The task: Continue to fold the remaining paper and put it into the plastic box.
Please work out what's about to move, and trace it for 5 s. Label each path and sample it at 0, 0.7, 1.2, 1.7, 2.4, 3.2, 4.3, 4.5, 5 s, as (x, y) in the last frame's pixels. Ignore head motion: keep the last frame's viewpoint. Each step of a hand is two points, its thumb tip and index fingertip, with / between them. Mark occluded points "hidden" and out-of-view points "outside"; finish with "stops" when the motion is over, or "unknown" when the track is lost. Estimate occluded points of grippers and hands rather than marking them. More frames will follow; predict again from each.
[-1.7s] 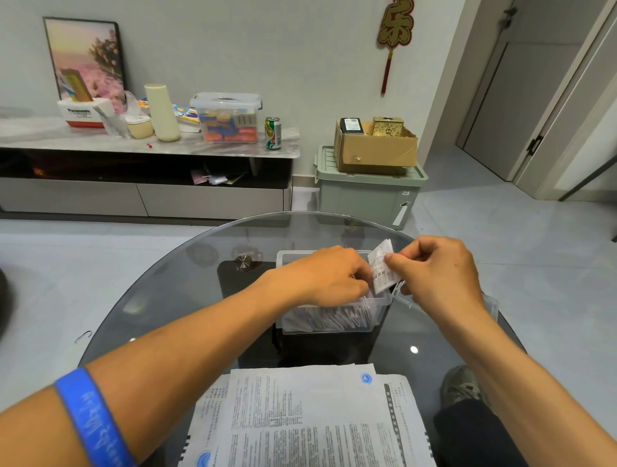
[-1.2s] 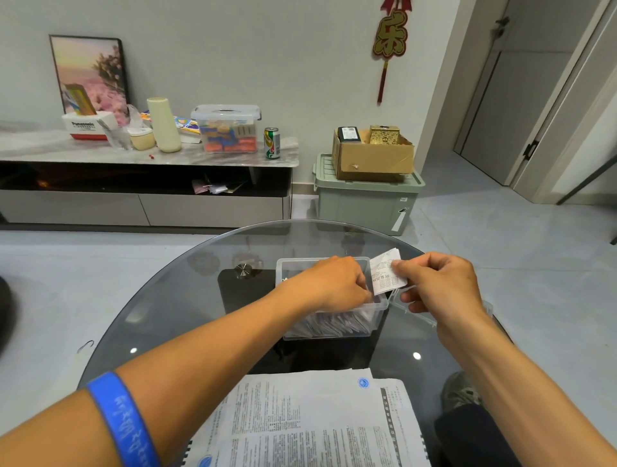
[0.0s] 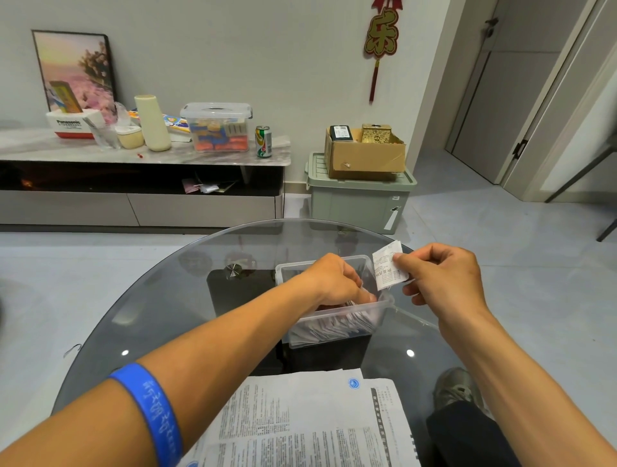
clear plastic box of folded papers: (333, 303) (330, 304) (332, 304) (331, 303) (331, 306) (296, 306) (294, 295) stops
small folded printed slip: (389, 266) (379, 270) (379, 273) (377, 270) (358, 287) hidden hidden hidden hidden
printed leaflet with small blue logo: (297, 426) (297, 426) (297, 426) (297, 426) (297, 426) (277, 436) (331, 296) (332, 316) (337, 322)
left hand: (373, 301)/(365, 292) (364, 296)/(364, 288) (370, 297)/(368, 298) (358, 297)/(370, 298) (348, 290)/(352, 290) (282, 310)/(290, 299) (265, 293)/(280, 271) (269, 287)/(273, 270) (315, 303)/(333, 299)
right hand: (397, 255)/(402, 267) (388, 261)/(394, 271) (389, 263)/(395, 272) (386, 265)/(392, 274) (358, 278)/(377, 300) outside/(255, 409) (365, 299)/(346, 286) (376, 280)/(349, 290) (337, 314)/(332, 293)

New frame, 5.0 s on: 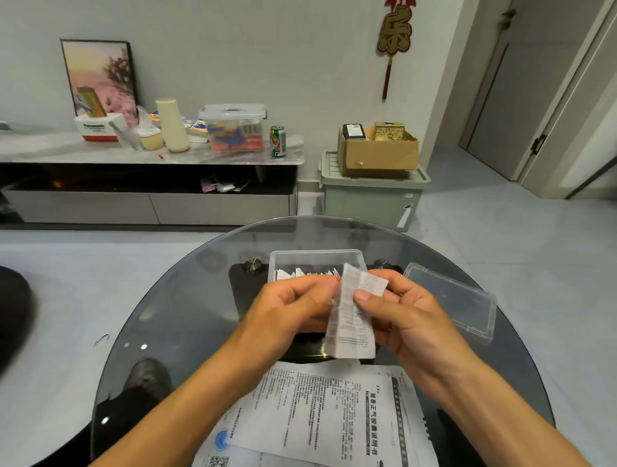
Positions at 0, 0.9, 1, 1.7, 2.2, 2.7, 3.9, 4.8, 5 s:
clear plastic box of folded papers: (316, 281) (316, 281) (316, 281) (328, 293) (332, 297) (332, 296) (329, 293) (326, 286) (326, 286)
printed leaflet with small blue logo: (354, 312) (343, 301) (335, 293) (388, 267) (393, 255) (372, 265) hidden hidden hidden
medicine leaflet with bold title and dark stripe: (323, 416) (323, 416) (323, 416) (323, 416) (323, 416) (323, 416) (335, 407) (346, 294) (308, 278)
narrow printed paper strip: hidden hidden hidden hidden hidden hidden hidden (348, 363) (383, 378)
left hand: (335, 291)/(352, 288) (330, 309)/(332, 298) (327, 302)/(327, 291) (302, 283)/(298, 284) (352, 278)/(369, 283) (352, 283)/(356, 294) (335, 371)/(345, 356) (300, 279)/(313, 274) (280, 269)/(294, 265)
right hand: (355, 301)/(350, 283) (361, 283)/(346, 287) (348, 295)/(339, 304) (406, 270)/(402, 273) (406, 257)/(403, 260) (378, 251)/(382, 261) (347, 296)/(354, 312) (360, 302)/(355, 295) (371, 336)/(366, 340)

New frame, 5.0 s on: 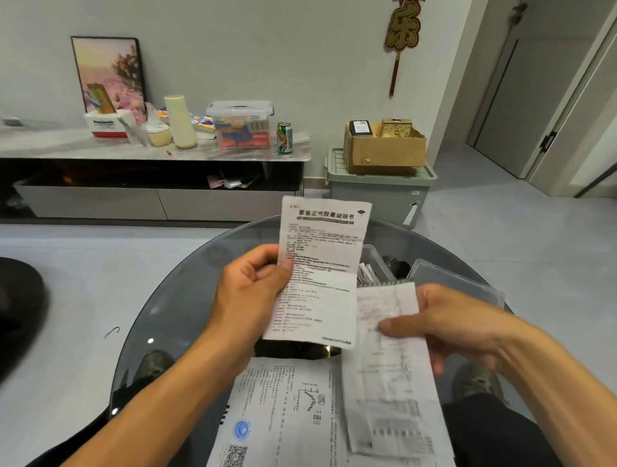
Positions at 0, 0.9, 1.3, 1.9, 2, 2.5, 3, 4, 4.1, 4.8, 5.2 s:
clear plastic box of folded papers: (362, 274) (362, 274) (362, 274) (362, 274) (362, 274) (344, 291) (344, 289) (338, 290) (342, 282) stops
medicine leaflet with bold title and dark stripe: (318, 272) (343, 302) (337, 301) (342, 280) (355, 268) (403, 252) (382, 261) hidden hidden hidden hidden
narrow printed paper strip: (390, 371) (364, 397) (364, 397) (364, 397) (364, 397) (364, 397) (364, 397) (365, 415) (357, 404) (337, 343) (334, 325)
left hand: (291, 263)/(305, 258) (340, 290)/(342, 280) (322, 290)/(335, 287) (333, 293)/(334, 284) (339, 283)/(341, 272) (353, 272)/(380, 275) (351, 274)/(374, 279) (366, 417)/(367, 340) (359, 391)/(364, 327) (323, 301)/(338, 287) (329, 314)/(343, 306)
right hand: (379, 329)/(375, 333) (339, 297)/(334, 287) (354, 298)/(352, 292) (351, 286)/(352, 291) (365, 269)/(363, 277) (413, 249)/(412, 244) (386, 250)/(392, 258) (374, 277)/(375, 285) (377, 287)/(381, 297) (361, 327)/(356, 309) (368, 319)/(366, 305)

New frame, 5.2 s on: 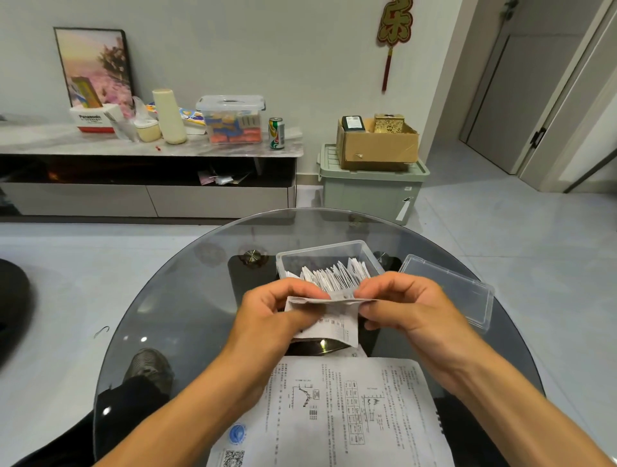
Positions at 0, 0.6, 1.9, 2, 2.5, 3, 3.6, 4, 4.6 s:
narrow printed paper strip: (324, 322) (322, 318) (395, 252) (392, 253) (379, 248) (360, 259) hidden hidden hidden
large worksheet with blue stamp and QR code: (330, 418) (330, 418) (330, 418) (330, 418) (330, 418) (330, 418) (333, 426) (333, 411) (354, 312)
left hand: (319, 311)/(333, 302) (335, 323)/(330, 282) (339, 265)/(364, 271) (339, 266)/(364, 271) (340, 271)/(364, 277) (334, 271)/(368, 279) (322, 298)/(331, 285) (299, 275)/(309, 269) (253, 221)/(263, 226)
right hand: (358, 315)/(356, 301) (331, 326)/(324, 305) (406, 245)/(407, 254) (401, 243)/(404, 254) (386, 237)/(391, 248) (363, 259)/(367, 264) (322, 367)/(337, 358) (324, 372)/(338, 354) (386, 284)/(384, 269)

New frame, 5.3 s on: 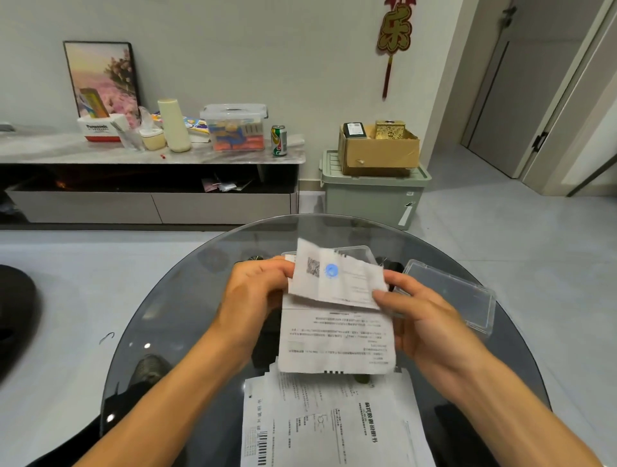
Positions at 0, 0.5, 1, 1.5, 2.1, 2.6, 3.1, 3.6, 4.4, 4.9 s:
clear plastic box of folded papers: (333, 270) (333, 270) (333, 270) (333, 270) (333, 270) (333, 270) (333, 270) (333, 270) (336, 287) (336, 288)
large worksheet with blue stamp and QR code: (337, 313) (340, 307) (343, 314) (346, 307) (340, 303) (349, 313) (349, 332) (347, 299) (402, 254) (372, 257)
left hand: (291, 282)/(319, 283) (287, 245)/(319, 272) (310, 304)/(322, 260) (307, 300)/(321, 273) (343, 312)/(319, 246) (323, 303)/(338, 292) (352, 314)/(349, 317) (344, 311)/(339, 302) (332, 269)/(368, 278) (332, 272)/(363, 282)
right hand: (381, 278)/(363, 276) (403, 258)/(354, 281) (369, 321)/(362, 300) (396, 283)/(362, 298) (350, 316)/(356, 291) (364, 297)/(352, 291) (356, 325)/(353, 323) (355, 301)/(350, 307) (406, 254)/(405, 260) (374, 250)/(383, 260)

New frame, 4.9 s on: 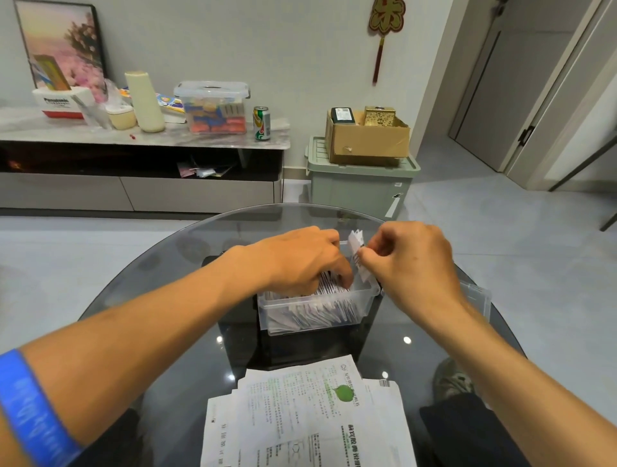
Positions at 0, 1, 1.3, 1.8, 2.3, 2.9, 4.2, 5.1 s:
printed slip with green leaf logo: (304, 418) (318, 422) (312, 420) (325, 325) (327, 319) (327, 310) (342, 311) (344, 337)
left hand: (315, 271)/(350, 282) (320, 433)/(325, 350) (312, 362)/(314, 366) (317, 300)/(340, 299) (317, 312)/(339, 322) (326, 334)/(333, 327) (294, 288)/(339, 315) (347, 345)/(354, 336)
right hand: (363, 247)/(373, 259) (336, 310)/(345, 335) (333, 317)/(348, 351) (338, 307)/(344, 285) (344, 308)/(344, 277) (340, 308)/(345, 271) (351, 324)/(362, 245) (325, 320)/(340, 284)

